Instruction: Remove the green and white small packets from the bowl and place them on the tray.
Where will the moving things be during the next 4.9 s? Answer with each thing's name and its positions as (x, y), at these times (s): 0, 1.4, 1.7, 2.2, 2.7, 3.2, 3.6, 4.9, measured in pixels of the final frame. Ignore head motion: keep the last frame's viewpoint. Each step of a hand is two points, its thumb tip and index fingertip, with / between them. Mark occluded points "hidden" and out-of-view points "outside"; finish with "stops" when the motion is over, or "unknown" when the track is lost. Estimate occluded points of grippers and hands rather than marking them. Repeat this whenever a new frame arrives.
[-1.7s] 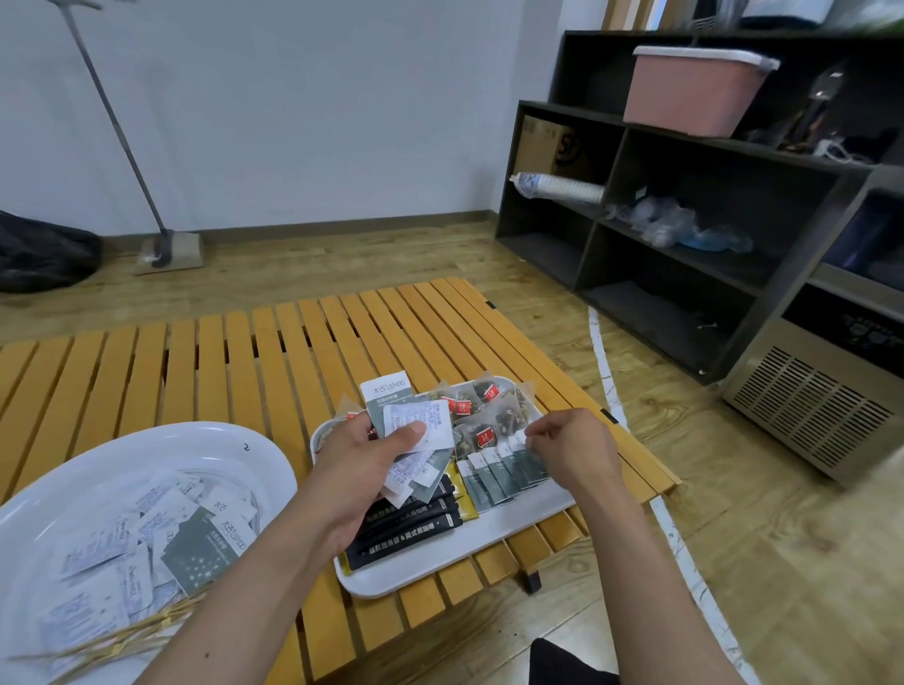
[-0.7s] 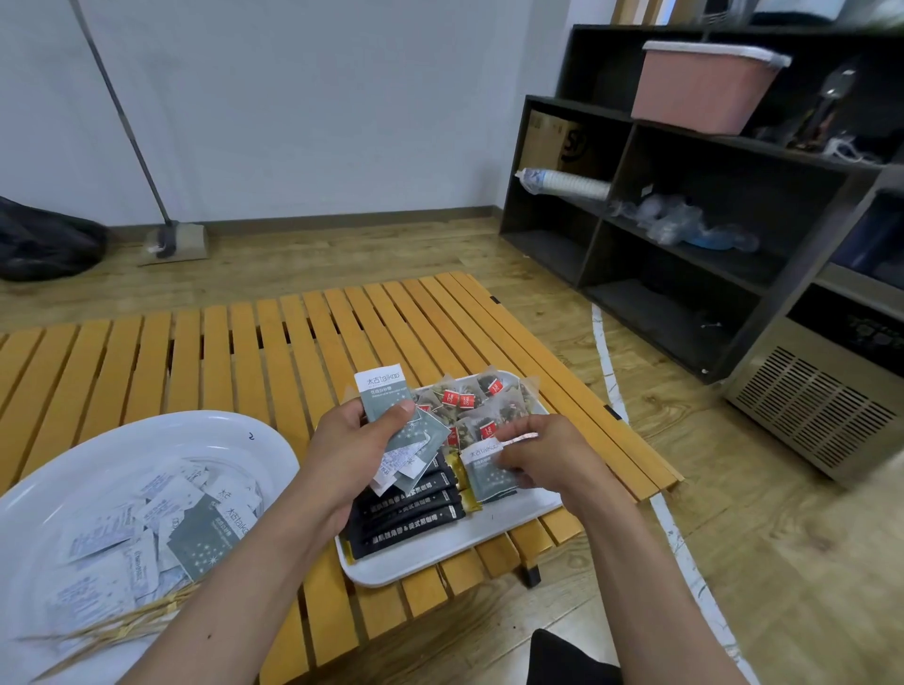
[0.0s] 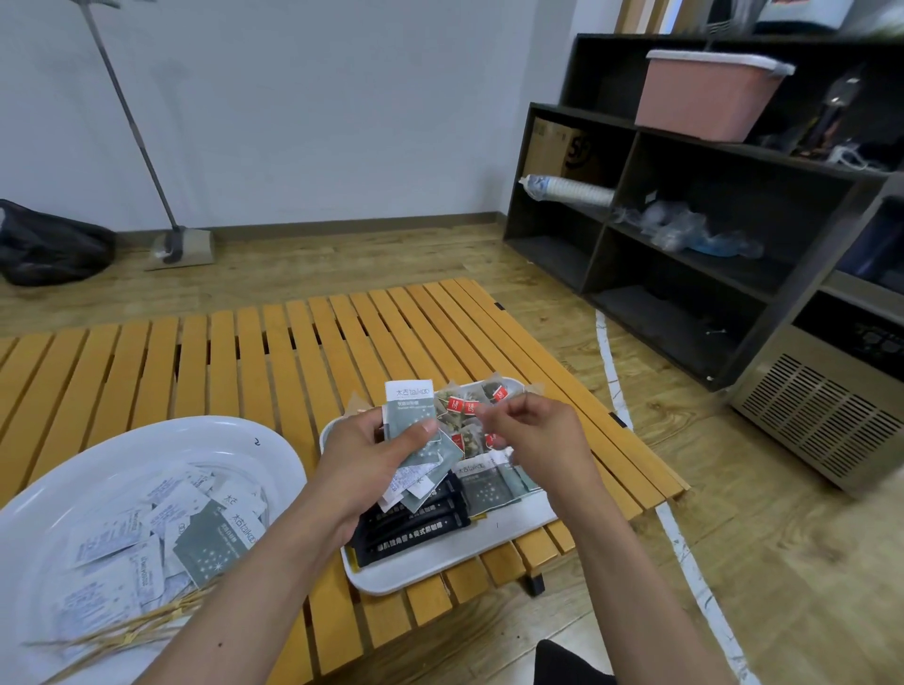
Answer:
green and white packet: (410, 408) (436, 431) (506, 434) (496, 476) (500, 484) (500, 484) hidden hidden
green and white packet: hidden hidden (420, 449) (420, 435) (443, 432) (514, 444) (509, 466) hidden
green and white packet: hidden hidden hidden hidden hidden (430, 450) (436, 445) (469, 473)
left hand: (436, 423)/(432, 414) (451, 448)/(443, 424) (419, 449)/(425, 420) (420, 436)/(415, 408) (443, 442)/(428, 420) (440, 446)/(426, 420) (430, 456)/(425, 416) (450, 446)/(425, 412)
right hand: (476, 410)/(487, 424) (456, 425)/(462, 431) (516, 429)/(524, 428) (498, 471)/(515, 468) (471, 423)/(474, 430) (518, 431)/(526, 420) (510, 467)/(519, 439) (486, 447)/(484, 437)

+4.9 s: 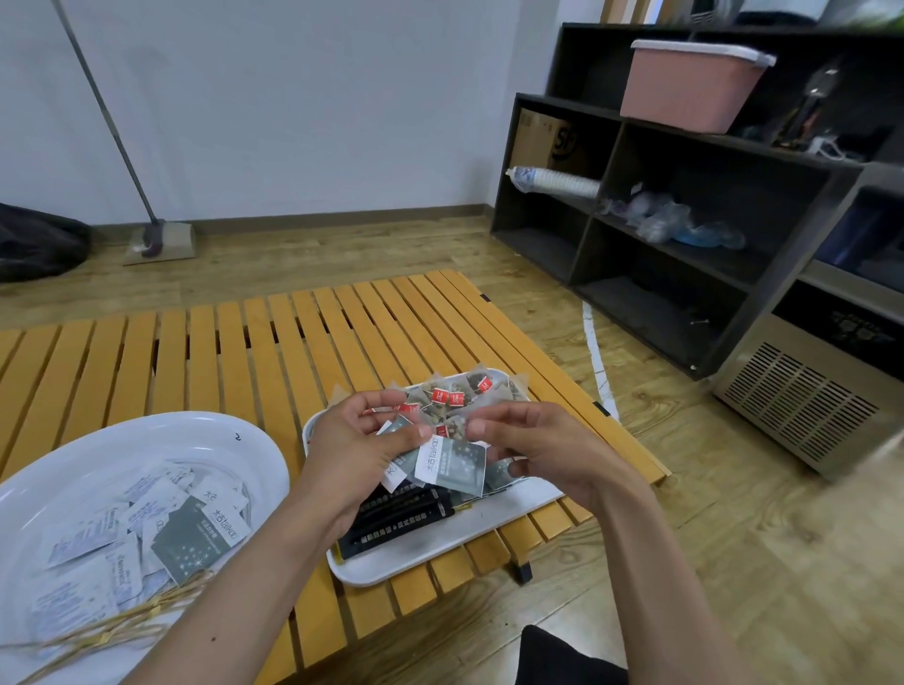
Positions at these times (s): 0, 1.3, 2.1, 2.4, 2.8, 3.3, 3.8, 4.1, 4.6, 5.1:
first bunch of green and white packets: (397, 452) (429, 451) hidden hidden hidden hidden hidden hidden hidden hidden
green and white packet: (452, 463) (501, 459) hidden hidden hidden hidden hidden hidden hidden hidden
green and white packet: hidden (444, 435) (521, 449) (518, 453) (513, 456) (514, 457) (515, 457) hidden hidden hidden
green and white packet: hidden hidden (415, 439) (421, 440) (430, 439) (437, 450) (534, 433) (532, 445) (507, 452) (507, 452)
left hand: (433, 437)/(407, 403) (439, 463)/(419, 404) (423, 468)/(417, 408) (428, 480)/(430, 414) (439, 472)/(438, 423) (434, 449)/(414, 409) (415, 414)/(410, 405) (417, 422)/(415, 413) (369, 433)/(370, 425) (138, 575)/(145, 467)
right hand: (469, 437)/(467, 427) (474, 394)/(478, 399) (524, 433)/(534, 433) (523, 441)/(535, 442) (508, 440)/(528, 442) (457, 446)/(456, 436) (546, 423)/(548, 422) (540, 429)/(544, 428) (493, 417)/(488, 413) (203, 537)/(214, 450)

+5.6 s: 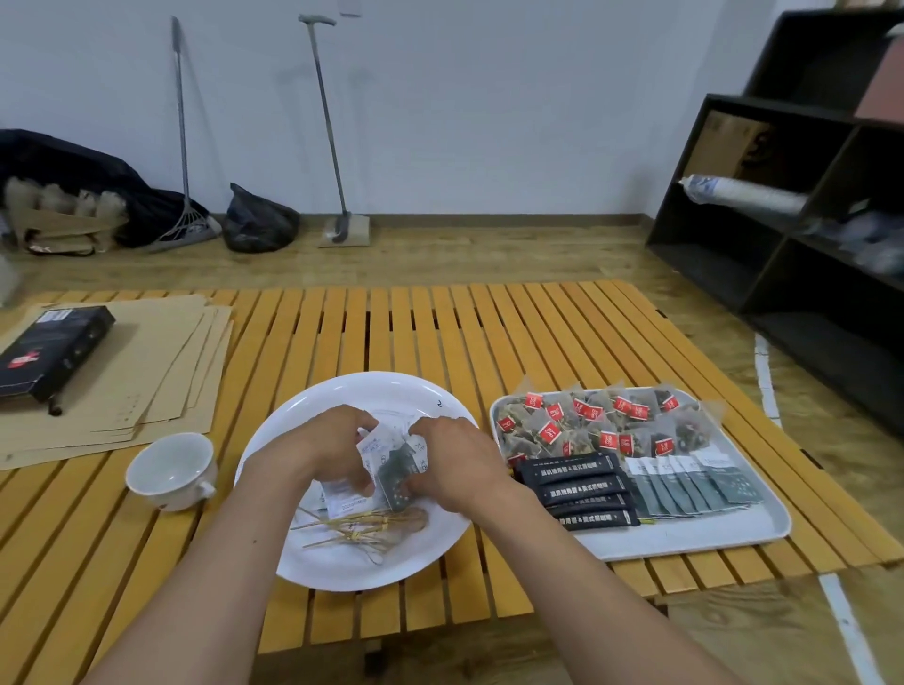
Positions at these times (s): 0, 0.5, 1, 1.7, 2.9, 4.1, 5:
second bunch of green and white packets: (384, 463) (398, 424) (432, 391) (482, 384) (564, 399) (589, 403) (578, 406)
green and white packet: hidden hidden hidden (517, 395) (659, 481) (667, 492) (667, 492)
green and white packet: hidden hidden hidden hidden (592, 407) (628, 418) (663, 428)
left hand: (368, 501)/(378, 435) (379, 430)/(374, 422) (403, 385)/(401, 380) (488, 385)/(481, 373) (582, 412)/(555, 383) (617, 429)/(588, 394) (608, 426)/(580, 402)
right hand: (405, 480)/(407, 432) (423, 437)/(435, 387) (467, 399)/(467, 383) (506, 398)/(530, 406) (676, 476)/(682, 468) (636, 421)/(630, 426) (664, 426)/(668, 425)

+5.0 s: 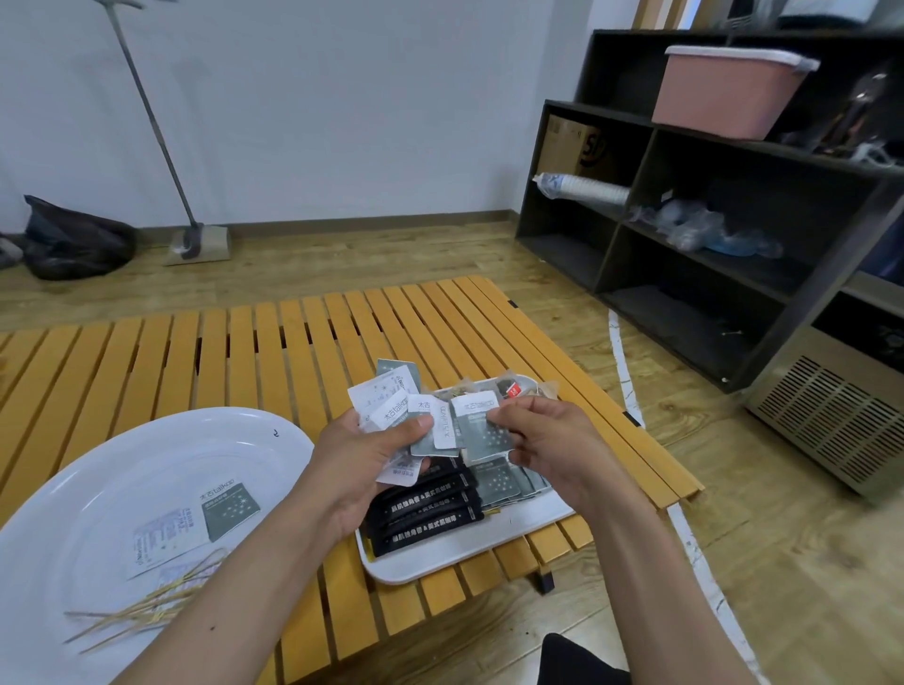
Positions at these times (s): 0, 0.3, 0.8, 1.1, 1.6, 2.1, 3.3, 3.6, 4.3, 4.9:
second bunch of green and white packets: (394, 417) (379, 406) (379, 406) (384, 407) (396, 412) (404, 414) (418, 420) (421, 423) stops
green and white packet: (482, 422) (501, 433) (501, 472) (501, 475) (497, 474) (497, 474) (497, 474) hidden hidden hidden
green and white packet: (432, 425) (435, 420) (435, 420) (439, 426) (516, 424) (524, 463) (517, 467) hidden hidden hidden
green and white packet: hidden hidden hidden hidden (431, 427) (438, 432) (542, 454) (544, 458) hidden hidden
green and white packet: hidden hidden hidden hidden hidden hidden (443, 431) (455, 431) (556, 446) (554, 453)
left hand: (433, 429)/(412, 408) (423, 424)/(393, 396) (421, 424)/(391, 395) (423, 428)/(395, 398) (437, 431)/(406, 403) (444, 439)/(414, 408) (441, 449)/(433, 416) (452, 449)/(439, 415) (436, 449)/(436, 425) (452, 448)/(437, 416)
right hand: (488, 419)/(494, 416) (509, 427)/(514, 426) (500, 468)/(513, 452) (493, 456)/(493, 444) (530, 421)/(530, 418) (531, 462)/(537, 458) (556, 440)/(556, 436) (531, 404)/(533, 408) (564, 432)/(568, 434) (544, 405)/(548, 403)

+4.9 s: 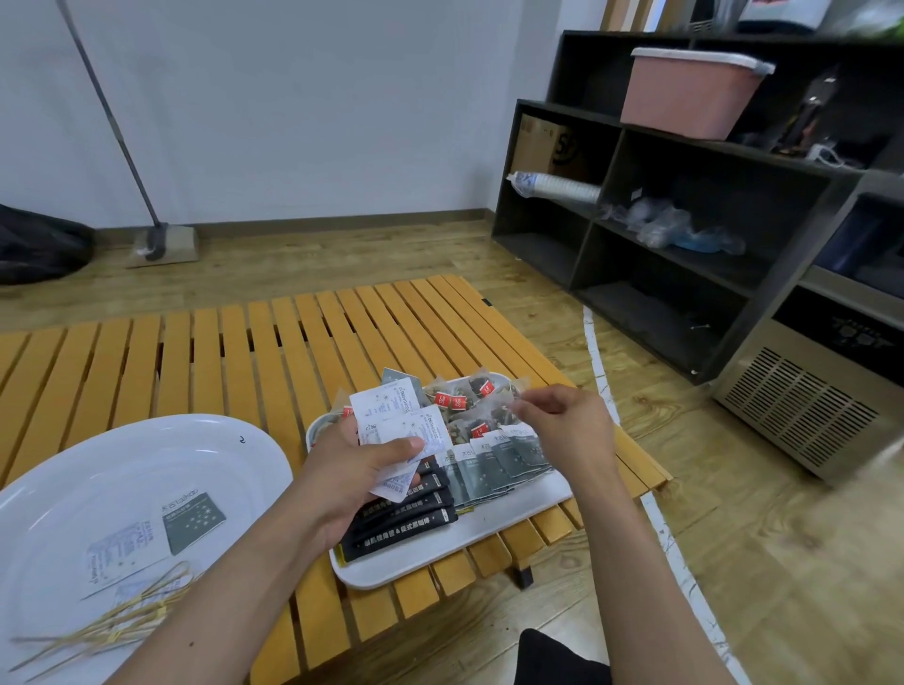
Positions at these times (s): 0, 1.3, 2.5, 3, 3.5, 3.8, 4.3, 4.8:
second bunch of green and white packets: (397, 429) (382, 430) (399, 437) (395, 433) (399, 437) (398, 437) (399, 436) (400, 461)
green and white packet: (420, 434) (539, 421) hidden (540, 445) hidden hidden hidden hidden
green and white packet: hidden (391, 378) (460, 423) (550, 403) (534, 443) (529, 446) (533, 445) hidden
green and white packet: hidden hidden hidden hidden hidden hidden (403, 413) (426, 434)
left hand: (423, 448)/(408, 417) (390, 413)/(393, 407) (409, 425)/(417, 423) (403, 420)/(406, 420) (404, 423)/(409, 419) (404, 422)/(410, 417) (406, 423)/(412, 418) (419, 442)/(419, 429)
right hand: (515, 402)/(519, 400) (546, 415)/(554, 414) (467, 430)/(464, 400) (558, 403)/(566, 393) (523, 441)/(538, 445) (517, 438)/(536, 446) (534, 433)/(544, 441) (453, 398)/(444, 443)

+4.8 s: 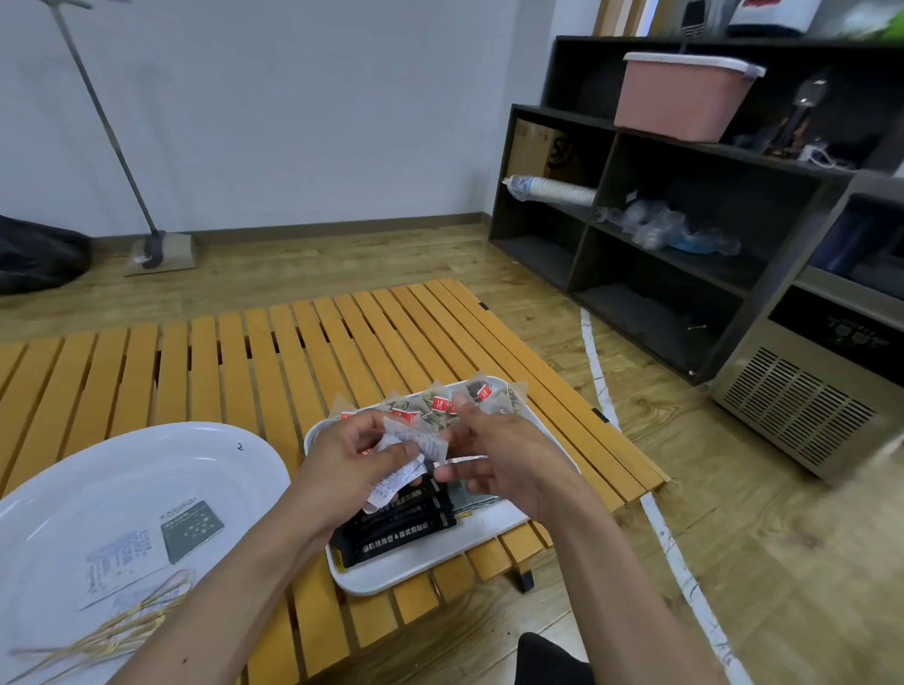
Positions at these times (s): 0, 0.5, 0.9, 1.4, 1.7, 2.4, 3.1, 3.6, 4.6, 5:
second bunch of green and white packets: (397, 466) (378, 459) (385, 445) (399, 461) hidden hidden hidden hidden hidden hidden
green and white packet: (422, 439) (473, 428) (461, 468) (466, 480) (466, 480) (466, 480) hidden hidden hidden hidden
green and white packet: hidden hidden (386, 437) (411, 440) (438, 419) (477, 429) (484, 451) (490, 468) hidden hidden
green and white packet: hidden hidden hidden (390, 478) (390, 459) (386, 457) (414, 455) (488, 418) (498, 451) (498, 451)
left hand: (416, 447)/(416, 434) (383, 429)/(391, 419) (393, 466)/(377, 413) (417, 473)/(401, 428) (394, 422)/(400, 420) (392, 445)/(394, 418) (406, 440)/(395, 417) (429, 457)/(422, 426) (209, 475)/(198, 463) (105, 624)/(117, 538)
right hand: (449, 403)/(441, 448) (485, 441)/(481, 439) (467, 469)/(479, 469) (431, 429)/(438, 434) (457, 422)/(457, 416) (491, 416)/(494, 412) (455, 408)/(453, 433) (502, 406)/(497, 396) (288, 468)/(293, 461) (178, 530)/(202, 514)

